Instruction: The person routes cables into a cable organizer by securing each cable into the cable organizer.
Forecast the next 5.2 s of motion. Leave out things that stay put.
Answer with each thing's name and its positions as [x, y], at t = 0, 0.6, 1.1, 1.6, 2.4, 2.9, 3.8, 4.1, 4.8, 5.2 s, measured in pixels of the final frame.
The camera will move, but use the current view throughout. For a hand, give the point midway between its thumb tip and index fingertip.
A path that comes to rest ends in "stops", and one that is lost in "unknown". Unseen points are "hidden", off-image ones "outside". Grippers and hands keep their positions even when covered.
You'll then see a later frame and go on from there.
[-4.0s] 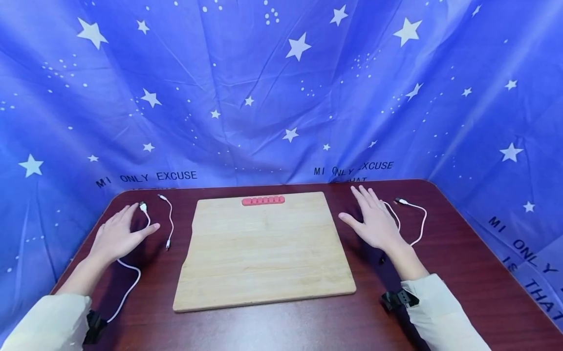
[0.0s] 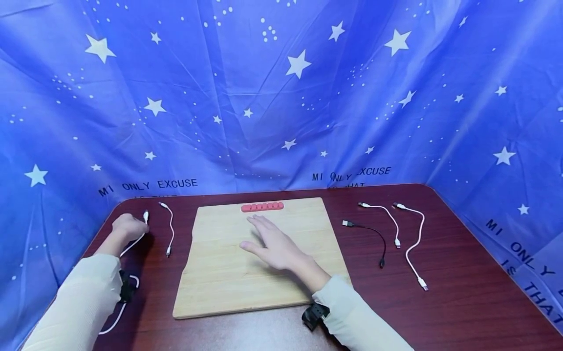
long white USB cable: hidden hidden [139, 287] [145, 289] [160, 289] [172, 285] [199, 266] [208, 262] [232, 258] [237, 262]
right hand: [249, 230] [232, 239] unknown

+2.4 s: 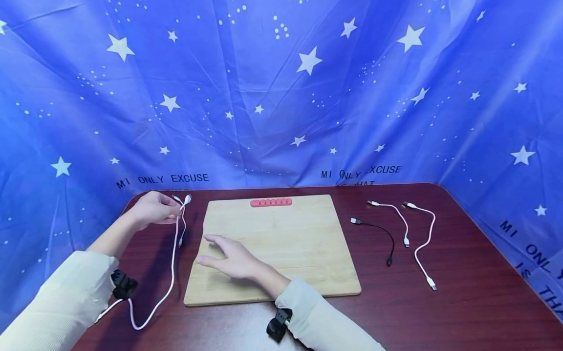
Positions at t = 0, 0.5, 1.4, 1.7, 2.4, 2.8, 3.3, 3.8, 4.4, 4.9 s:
long white USB cable: [172, 278] [184, 275] [209, 258] [218, 254] [241, 251] [246, 255] [255, 264] [261, 265] [262, 263] [264, 260]
left hand: [183, 213] [195, 212] [210, 209] [216, 203] [227, 188] [234, 185] [245, 188] [255, 185] [260, 186] [262, 187]
right hand: [204, 247] [198, 248] [212, 250] [221, 248] [244, 239] [249, 240] [257, 244] [260, 242] [265, 240] [268, 239]

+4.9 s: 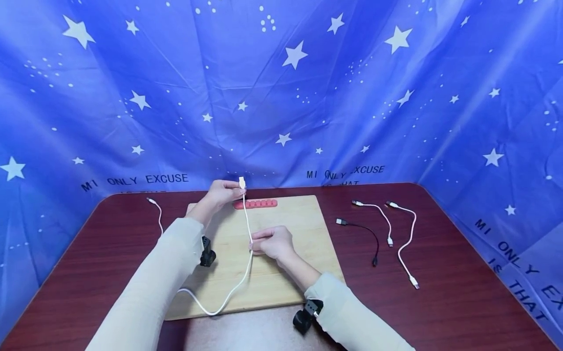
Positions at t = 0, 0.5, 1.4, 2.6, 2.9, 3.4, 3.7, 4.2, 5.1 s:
left hand: [246, 189] [246, 191] [246, 194] [246, 196] [246, 197] [245, 198] [236, 198] [211, 199] [164, 203]

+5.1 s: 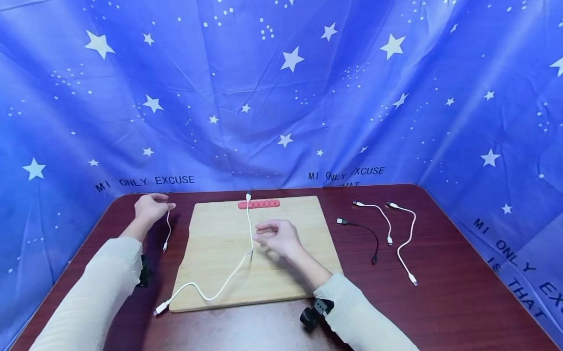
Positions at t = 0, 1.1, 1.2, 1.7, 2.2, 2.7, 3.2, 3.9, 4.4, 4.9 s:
short white USB cable: [169, 224] [167, 225] [167, 225] [165, 223] [171, 224] [176, 221] [190, 218] [213, 217] [230, 213] [248, 214]
left hand: [172, 202] [163, 211] [166, 211] [169, 207] [176, 208] [184, 202] [198, 199] [219, 197] [234, 193] [247, 188]
right hand: [258, 234] [247, 230] [245, 230] [232, 226] [225, 227] [217, 228] [215, 229] [217, 228] [230, 221] [249, 222]

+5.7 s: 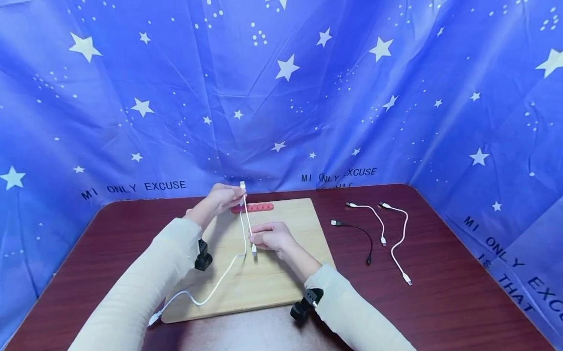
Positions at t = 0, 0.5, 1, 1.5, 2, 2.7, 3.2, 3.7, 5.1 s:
short white USB cable: [248, 218] [250, 216] [251, 218] [248, 221] [244, 223] [247, 221] [245, 225] [240, 231] [240, 231]
left hand: [247, 191] [253, 192] [250, 195] [249, 197] [250, 200] [250, 200] [248, 196] [249, 201] [281, 221]
right hand: [252, 236] [258, 234] [258, 237] [255, 240] [253, 244] [253, 243] [255, 242] [274, 235] [336, 221]

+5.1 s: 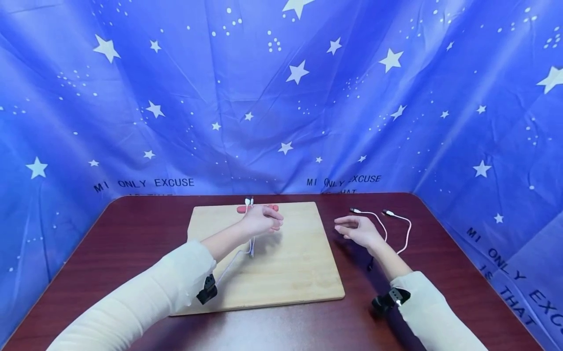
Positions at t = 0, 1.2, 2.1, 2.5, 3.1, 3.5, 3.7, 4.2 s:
short black USB cable: [371, 259] [372, 254] [372, 257] [363, 252] [346, 246] [334, 245] [330, 243] [328, 241]
left hand: [286, 223] [316, 241] [316, 231] [318, 229] [325, 229] [329, 229] [331, 231] [335, 236]
right hand: [340, 225] [346, 227] [345, 231] [344, 226] [341, 219] [334, 215] [331, 213] [327, 207]

